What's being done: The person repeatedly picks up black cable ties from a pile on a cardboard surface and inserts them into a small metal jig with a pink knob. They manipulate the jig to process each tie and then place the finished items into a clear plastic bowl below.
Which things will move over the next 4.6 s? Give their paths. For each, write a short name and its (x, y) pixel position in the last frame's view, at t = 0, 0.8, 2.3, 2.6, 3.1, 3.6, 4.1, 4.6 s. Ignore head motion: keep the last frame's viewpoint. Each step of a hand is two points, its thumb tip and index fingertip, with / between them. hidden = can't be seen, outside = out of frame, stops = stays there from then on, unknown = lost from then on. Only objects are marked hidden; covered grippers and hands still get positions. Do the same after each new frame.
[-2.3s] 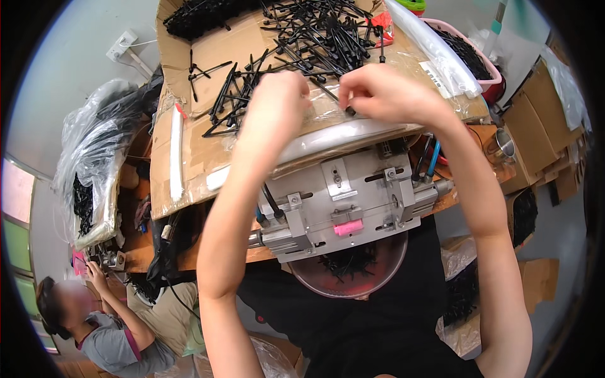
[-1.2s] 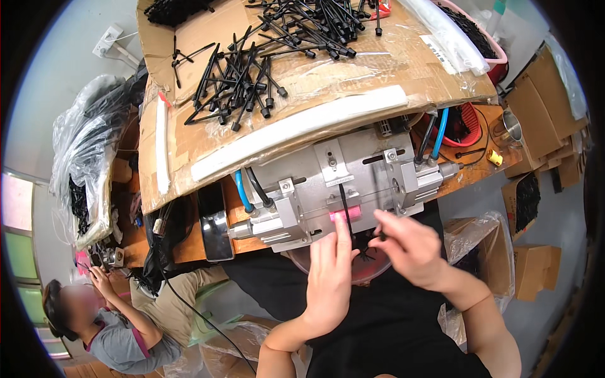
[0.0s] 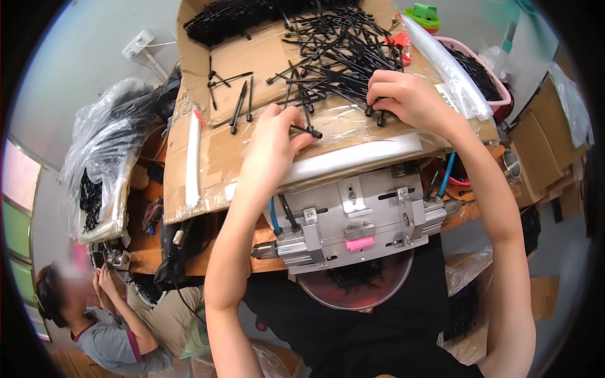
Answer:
black cable tie: (304, 130) (345, 234) hidden hidden hidden hidden hidden hidden
black cable tie: hidden (415, 83) (360, 245) (360, 245) hidden hidden hidden hidden
black cable tie: hidden hidden (269, 94) (331, 222) (362, 228) hidden hidden hidden
black cable tie: hidden hidden hidden hidden (318, 107) (308, 95) (359, 233) (365, 245)
left hand: (310, 140)/(296, 128) (351, 280)/(354, 247) (251, 128)/(258, 116) (344, 276)/(338, 236) (359, 271)/(365, 236) (314, 126)/(313, 111) (358, 282)/(362, 244) (357, 171)/(358, 142)
right hand: (378, 106)/(375, 100) (455, 97)/(426, 83) (360, 117)/(369, 110) (356, 86)/(362, 79) (459, 70)/(449, 65) (363, 272)/(360, 246) (396, 230)/(401, 204) (388, 144)/(385, 131)

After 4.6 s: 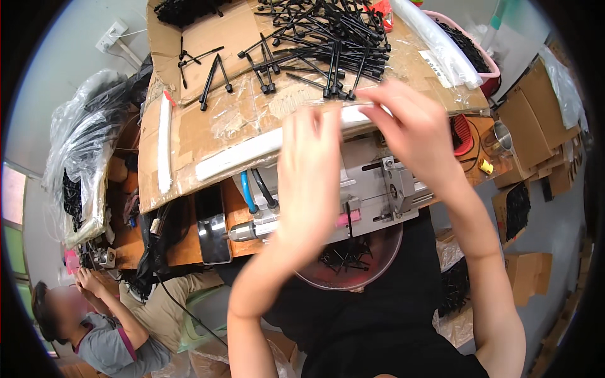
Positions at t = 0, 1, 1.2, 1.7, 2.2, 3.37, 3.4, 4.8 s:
black cable tie: (256, 73) (343, 203) (337, 204) hidden hidden hidden hidden hidden
black cable tie: (330, 71) (436, 84) (412, 144) (340, 208) hidden hidden hidden hidden
black cable tie: hidden (247, 77) (247, 77) (242, 70) (211, 75) hidden hidden hidden
black cable tie: hidden hidden hidden hidden hidden (306, 203) (321, 207) hidden
black cable tie: hidden hidden hidden hidden (229, 114) (229, 114) (229, 114) (250, 158)
left hand: (334, 142)/(333, 109) (351, 246)/(346, 214) (345, 247)/(342, 210) (259, 109)/(258, 93) (212, 95)/(220, 86) (325, 257)/(313, 218) (336, 263)/(328, 224) (261, 221)/(243, 175)
right hand: (367, 110)/(362, 94) (456, 131)/(453, 110) (401, 214)/(412, 197) (351, 253)/(344, 224) (323, 93)/(323, 83) (291, 18)/(279, 5) (306, 7)/outside (390, 140)/(375, 121)

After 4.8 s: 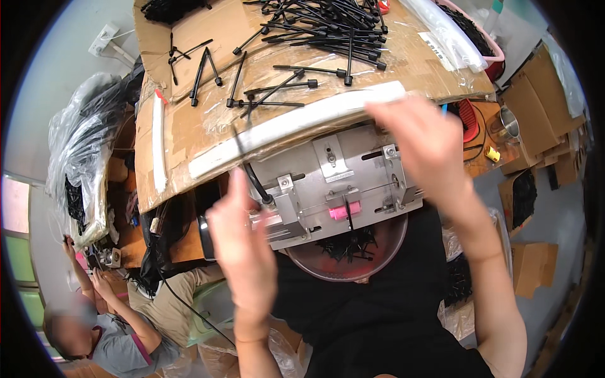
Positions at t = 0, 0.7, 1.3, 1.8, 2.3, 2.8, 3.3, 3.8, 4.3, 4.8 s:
black cable tie: (241, 151) (341, 195) hidden hidden hidden hidden hidden hidden hidden hidden
black cable tie: (310, 69) (310, 69) (315, 190) (236, 129) (220, 162) (342, 192) (349, 213) hidden hidden hidden
black cable tie: hidden hidden hidden hidden hidden (435, 41) (358, 203) (344, 202) hidden hidden
black cable tie: (269, 103) (269, 103) (269, 103) (269, 103) (269, 103) (269, 103) (269, 103) (269, 103) (280, 96) (274, 130)
black cable tie: (350, 57) (350, 57) (350, 57) (350, 57) (350, 57) (350, 57) (350, 57) (350, 57) (350, 57) (404, 60)
left hand: (259, 214)/(236, 170) (352, 239)/(348, 208) (278, 186)/(281, 182) (218, 160)/(213, 157) (241, 219)/(229, 185) (356, 241)/(349, 205) (313, 238)/(302, 198) (309, 244)/(295, 208) (254, 106)/(253, 97) (262, 186)/(262, 134)
right hand: (390, 127)/(374, 107) (391, 86)/(387, 77) (440, 155)/(444, 143) (428, 125)/(432, 117) (293, 54)/(287, 51) (445, 94)/(443, 70) (363, 242)/(359, 210) (351, 242)/(344, 213) (363, 85)/(357, 80) (328, 73)/(323, 70)

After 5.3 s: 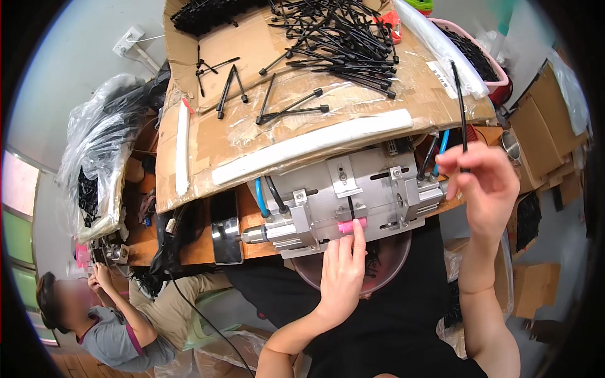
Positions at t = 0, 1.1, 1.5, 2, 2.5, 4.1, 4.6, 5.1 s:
black cable tie: (266, 99) (268, 165) (350, 210) hidden hidden hidden hidden hidden
black cable tie: (295, 104) (295, 104) (326, 156) (361, 223) (346, 224) hidden hidden hidden
black cable tie: (297, 112) (297, 112) (297, 112) (297, 112) (297, 112) (354, 227) hidden hidden
black cable tie: (239, 84) (239, 84) (239, 84) (239, 84) (223, 98) hidden (348, 211) hidden
black cable tie: (227, 92) (227, 92) (227, 92) (227, 92) (227, 92) (227, 92) (227, 92) (244, 94)
left hand: (358, 254)/(357, 221) (284, 213)/(281, 190) (355, 256)/(355, 224) (245, 125)/(243, 99) (232, 125)/(231, 118) (299, 240)/(293, 200) (350, 255)/(354, 218) (236, 127)/(239, 116)
right hand: (453, 173)/(459, 159) (326, 95)/(318, 90) (397, 104)/(390, 92) (364, 260)/(365, 227) (341, 197)/(336, 173) (363, 258)/(365, 223) (400, 224)/(408, 195) (317, 110)/(331, 96)

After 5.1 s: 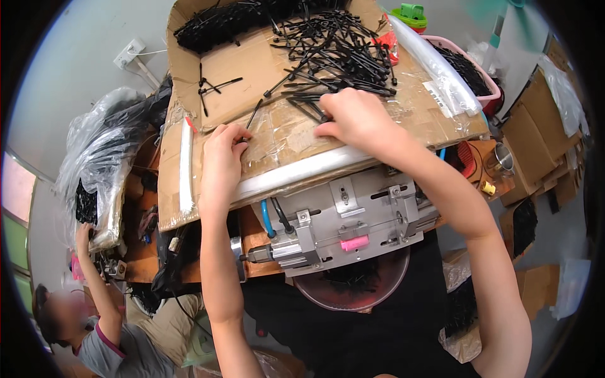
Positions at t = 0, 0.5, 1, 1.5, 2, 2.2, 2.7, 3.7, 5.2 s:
black cable tie: (253, 113) (253, 146) (274, 162) (322, 215) (358, 226) (361, 227) hidden hidden hidden
black cable tie: hidden hidden hidden (331, 81) (470, 95) (464, 127) (353, 232) (359, 239) hidden
black cable tie: hidden hidden hidden (330, 100) (343, 190) (343, 190) (370, 204) hidden hidden
left hand: (243, 146)/(246, 135) (243, 181)/(246, 168) (265, 198)/(265, 187) (320, 256)/(313, 227) (361, 269)/(358, 240) (360, 268)/(358, 238) (336, 206)/(348, 192) (284, 242)/(278, 225) (283, 158)/(282, 147)
right hand: (323, 130)/(336, 116) (348, 119)/(351, 112) (326, 137)/(320, 134) (357, 78)/(347, 70) (472, 99)/(454, 77) (463, 182)/(459, 157) (360, 274)/(358, 246) (330, 88)/(327, 79) (365, 276)/(357, 254)

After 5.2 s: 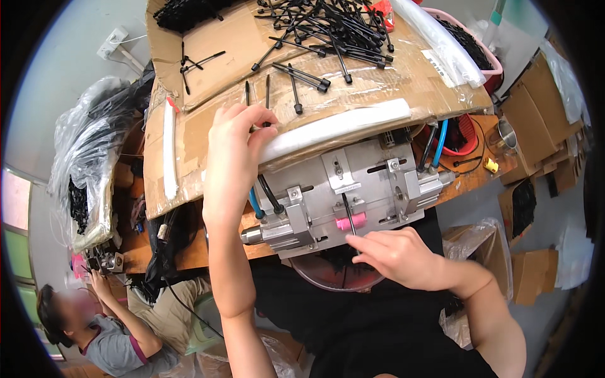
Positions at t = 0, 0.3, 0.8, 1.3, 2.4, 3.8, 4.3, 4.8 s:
black cable tie: (349, 215) (371, 220) (350, 207) hidden hidden hidden hidden hidden
black cable tie: (268, 94) (256, 123) (272, 148) (314, 208) hidden hidden hidden hidden
black cable tie: (294, 90) (294, 90) (294, 90) (294, 90) (282, 81) (357, 223) hidden hidden
black cable tie: (304, 75) (304, 75) (304, 75) (304, 75) (353, 213) hidden hidden hidden
black cable tie: hidden hidden hidden hidden hidden (368, 212) (356, 217) hidden
black cable tie: hidden hidden hidden hidden hidden (269, 98) (287, 129) (349, 203)
black cable tie: hidden hidden hidden hidden hidden (371, 65) (371, 65) (384, 59)
left hand: (268, 132)/(267, 119) (262, 165)/(259, 152) (289, 203)/(284, 187) (329, 249)/(311, 206) (316, 117)/(302, 98) (284, 177)/(294, 144) (290, 187)/(297, 156) (352, 252)/(353, 214)
right hand: (362, 256)/(353, 233) (371, 268)/(369, 246) (360, 250)/(353, 221) (326, 70)/(327, 65) (362, 254)/(356, 225) (370, 256)/(370, 225) (378, 202)/(386, 173) (408, 91)/(402, 85)

